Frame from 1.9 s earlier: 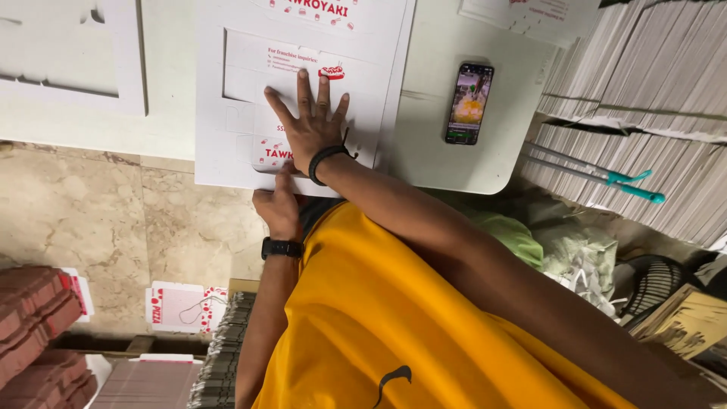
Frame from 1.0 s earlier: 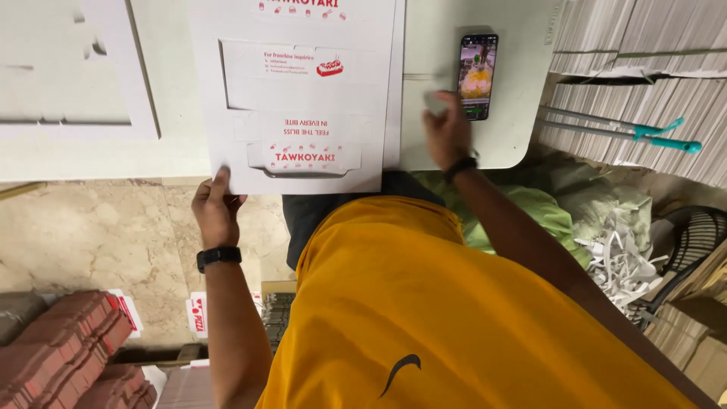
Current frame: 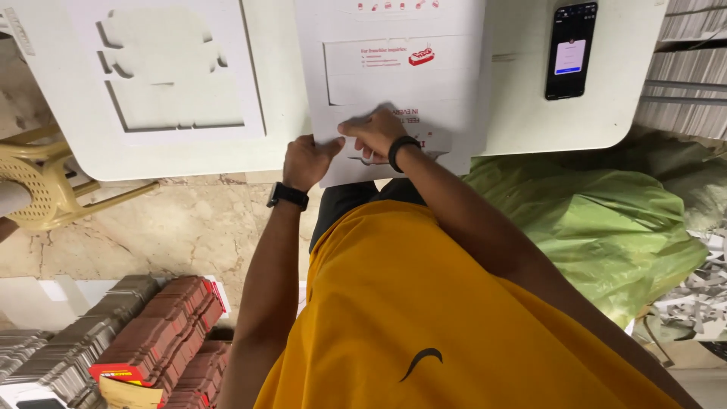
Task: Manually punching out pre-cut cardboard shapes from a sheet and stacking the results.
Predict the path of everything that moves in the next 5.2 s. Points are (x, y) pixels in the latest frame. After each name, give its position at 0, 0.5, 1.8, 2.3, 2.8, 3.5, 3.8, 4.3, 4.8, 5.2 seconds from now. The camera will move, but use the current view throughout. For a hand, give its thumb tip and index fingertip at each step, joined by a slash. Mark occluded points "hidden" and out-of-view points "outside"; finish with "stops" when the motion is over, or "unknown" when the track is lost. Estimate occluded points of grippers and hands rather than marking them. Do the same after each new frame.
left hand: (343, 145)/(330, 153) (320, 142)/(313, 124) (318, 127)/(310, 122) (321, 126)/(311, 129) (323, 112)/(317, 126) (323, 111)/(309, 131) (327, 122)/(312, 137) (325, 110)/(312, 134) (327, 115)/(312, 132) (321, 127)/(305, 118)

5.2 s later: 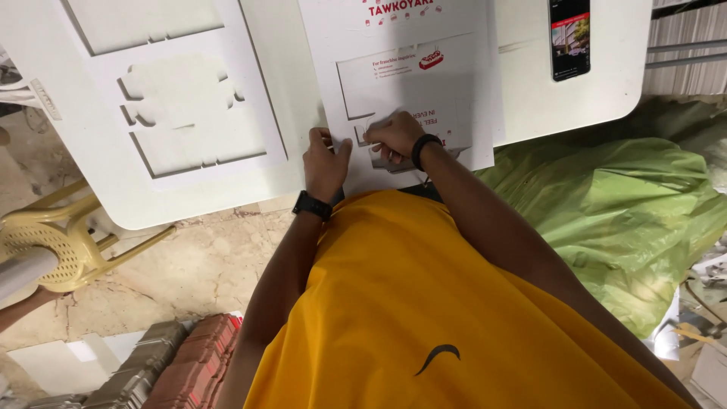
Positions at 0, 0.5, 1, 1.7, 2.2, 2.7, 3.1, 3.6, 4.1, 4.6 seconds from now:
left hand: (347, 140)/(330, 135) (351, 102)/(337, 112) (365, 114)/(343, 102) (347, 134)/(339, 140) (350, 132)/(335, 142) (356, 127)/(344, 148) (362, 128)/(348, 147) (368, 127)/(358, 147) (374, 138)/(359, 158) (372, 144)/(363, 170)
right hand: (364, 139)/(373, 149) (371, 119)/(377, 139) (363, 111)/(374, 128) (358, 138)/(380, 157) (356, 130)/(378, 150) (364, 126)/(382, 146) (375, 129)/(383, 147) (380, 134)/(386, 148) (373, 140)/(386, 156) (376, 157)/(394, 162)

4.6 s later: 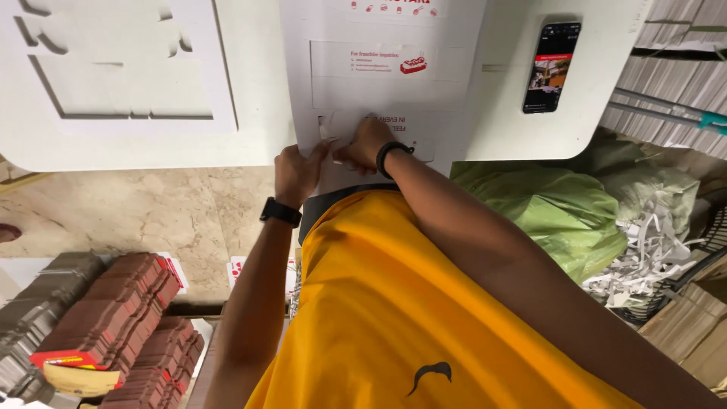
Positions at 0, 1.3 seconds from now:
left hand: (332, 142)/(318, 162) (324, 113)/(304, 135)
right hand: (333, 157)/(351, 167) (319, 102)/(330, 135)

